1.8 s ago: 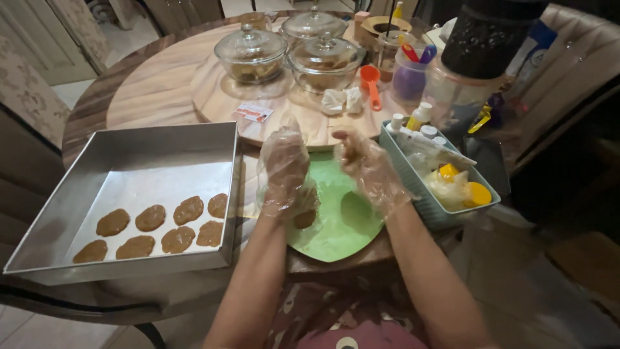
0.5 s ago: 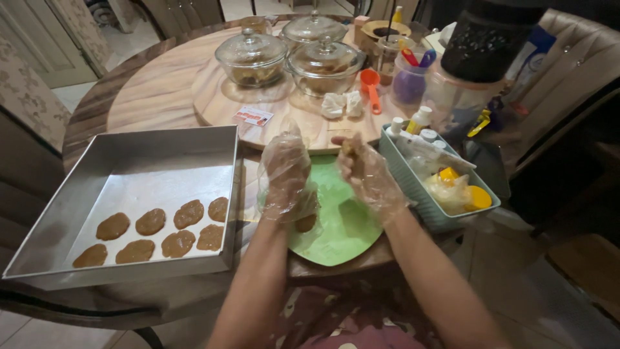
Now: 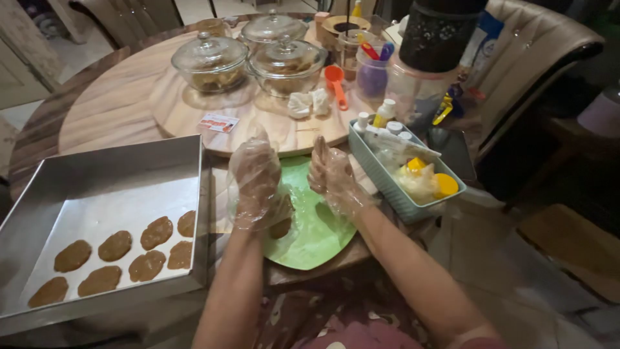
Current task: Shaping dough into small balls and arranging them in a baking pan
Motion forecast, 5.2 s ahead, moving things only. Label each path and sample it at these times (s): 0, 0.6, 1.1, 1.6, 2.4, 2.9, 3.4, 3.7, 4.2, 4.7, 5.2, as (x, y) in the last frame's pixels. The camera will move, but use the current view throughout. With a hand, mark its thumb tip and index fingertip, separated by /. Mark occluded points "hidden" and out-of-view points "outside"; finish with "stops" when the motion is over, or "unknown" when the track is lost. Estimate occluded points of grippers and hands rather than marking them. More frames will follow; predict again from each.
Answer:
brown dough piece: (316, 152) (318, 154) (317, 154) (316, 154) (301, 162) (300, 164) (298, 167) (316, 170) (315, 170) (312, 169) (308, 167)
left hand: (256, 145)/(246, 159) (253, 141)/(248, 155) (249, 143)/(247, 153) (246, 143)/(248, 157) (254, 144)/(255, 153) (247, 144)/(242, 151) (260, 138)/(255, 148) (249, 148)/(247, 154) (269, 148)/(263, 161) (285, 163)/(282, 170) (285, 162)/(283, 169)
right hand: (320, 137)/(324, 166) (319, 137)/(311, 151) (317, 143)/(324, 166) (318, 140)/(302, 150) (303, 157)/(290, 148) (324, 152)/(321, 161) (297, 163)/(288, 153) (313, 149)/(309, 158) (314, 144)/(312, 164) (309, 142)/(310, 169) (317, 143)/(313, 163)

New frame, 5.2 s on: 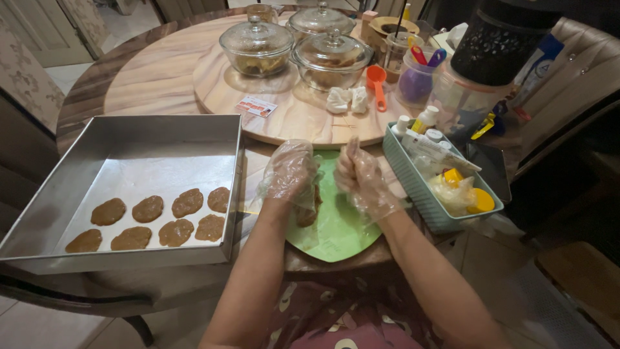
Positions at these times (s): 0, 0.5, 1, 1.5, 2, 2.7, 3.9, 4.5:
brown dough piece: (338, 161) (335, 159) (340, 151) (332, 154) (328, 153) (336, 147) (335, 158) (331, 162)
left hand: (314, 154)/(311, 160) (315, 155)/(308, 160) (334, 151)/(331, 150) (333, 163)/(332, 159) (328, 153)/(327, 161) (342, 151)/(339, 143) (336, 156)/(340, 162) (328, 173)/(327, 169)
right hand: (350, 139)/(344, 158) (332, 155)/(329, 146) (344, 144)/(338, 136) (330, 151)/(331, 141) (333, 153)/(333, 139) (337, 144)/(337, 134) (330, 154)/(328, 148) (325, 165)/(328, 157)

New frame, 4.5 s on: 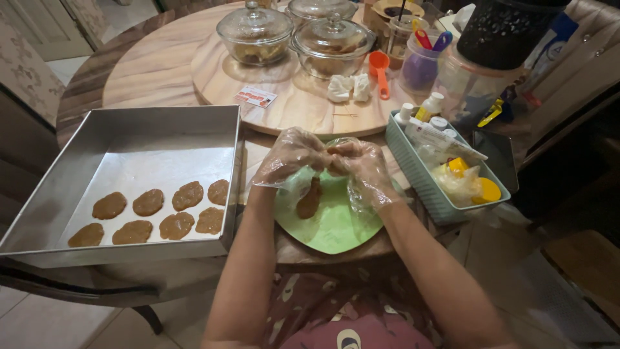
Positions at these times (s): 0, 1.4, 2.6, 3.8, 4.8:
brown dough piece: (332, 153) (331, 170) (330, 180) (329, 184) (325, 183)
left hand: (329, 164)/(329, 160) (330, 181)/(327, 173) (334, 183)/(320, 152) (330, 192)/(313, 150) (334, 185)/(314, 156)
right hand: (327, 156)/(330, 148) (335, 173)/(334, 168) (330, 178)/(330, 164) (327, 173)/(327, 168) (321, 182)/(320, 170)

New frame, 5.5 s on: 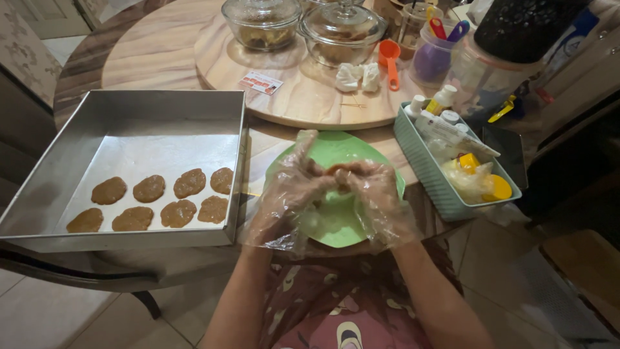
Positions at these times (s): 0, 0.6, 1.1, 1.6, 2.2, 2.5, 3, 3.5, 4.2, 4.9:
brown dough piece: (337, 173) (333, 174) (347, 165) (319, 179) (327, 175) (349, 170) (341, 177) (341, 149) (338, 172) (340, 177)
left hand: (347, 181)/(314, 136) (332, 185)/(322, 153) (336, 168)/(313, 138) (285, 157)/(327, 151) (305, 149)/(338, 153) (338, 163)/(334, 158) (338, 177)/(325, 162) (342, 159)/(331, 141) (342, 184)/(336, 184) (329, 183)/(314, 158)
right hand: (335, 176)/(334, 165) (335, 170)/(333, 161) (348, 164)/(345, 153) (327, 199)/(336, 174) (314, 186)/(319, 158) (325, 175)/(323, 168) (341, 164)/(334, 166) (339, 134)/(336, 134) (341, 162)/(339, 155) (333, 171)/(331, 163)

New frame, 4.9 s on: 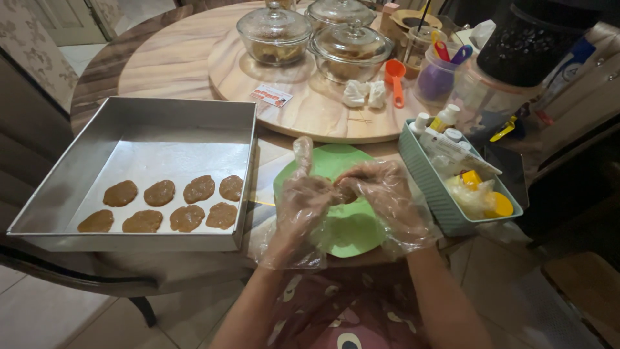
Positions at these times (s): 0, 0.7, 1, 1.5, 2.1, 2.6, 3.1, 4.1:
brown dough piece: (346, 189) (348, 180) (350, 183) (346, 191) (345, 187) (340, 183) (349, 178) (218, 134)
left hand: (335, 194)/(321, 169) (345, 180)/(303, 142) (343, 188)/(304, 149) (345, 185)/(302, 150) (340, 176)/(306, 150) (350, 172)/(316, 162) (345, 179)/(297, 147) (332, 195)/(322, 186)
right hand: (340, 182)/(338, 174) (340, 190)/(337, 169) (342, 188)/(342, 171) (339, 182)/(338, 175) (343, 184)/(339, 170) (339, 185)/(335, 171) (342, 188)/(341, 170) (223, 148)/(215, 148)

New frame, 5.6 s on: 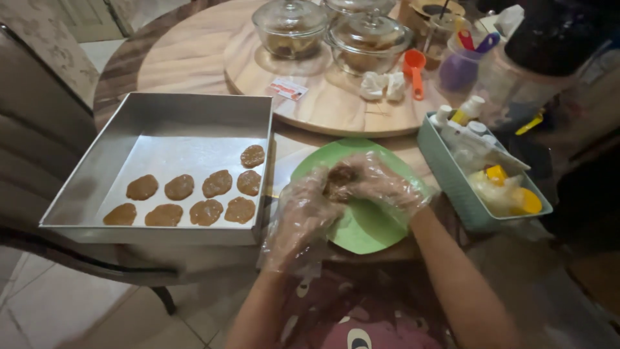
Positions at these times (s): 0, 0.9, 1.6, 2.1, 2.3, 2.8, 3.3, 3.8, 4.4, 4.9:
brown dough lump: (340, 178) (343, 193) (349, 198) (343, 198) (347, 200) (353, 201) (351, 201) (348, 203) stops
brown dough piece: hidden hidden (371, 174) (368, 180) (366, 182) (372, 191) (378, 199) (377, 183) (373, 175) (368, 167)
left hand: (348, 212)/(333, 181) (341, 207)/(337, 170) (345, 211)/(352, 190) (345, 210)/(346, 197) (352, 205)/(350, 195) (359, 208)/(362, 199) (355, 209)/(343, 183) (363, 213)/(352, 187) (354, 206)/(348, 192) (357, 164)/(350, 151)
right hand: (319, 205)/(318, 183) (343, 189)/(341, 184) (357, 187)/(359, 179) (355, 199)/(356, 188) (364, 191)/(360, 184) (389, 154)/(391, 168) (370, 208)/(364, 195) (379, 177)/(368, 166) (382, 139)/(376, 174) (377, 153)/(358, 165)

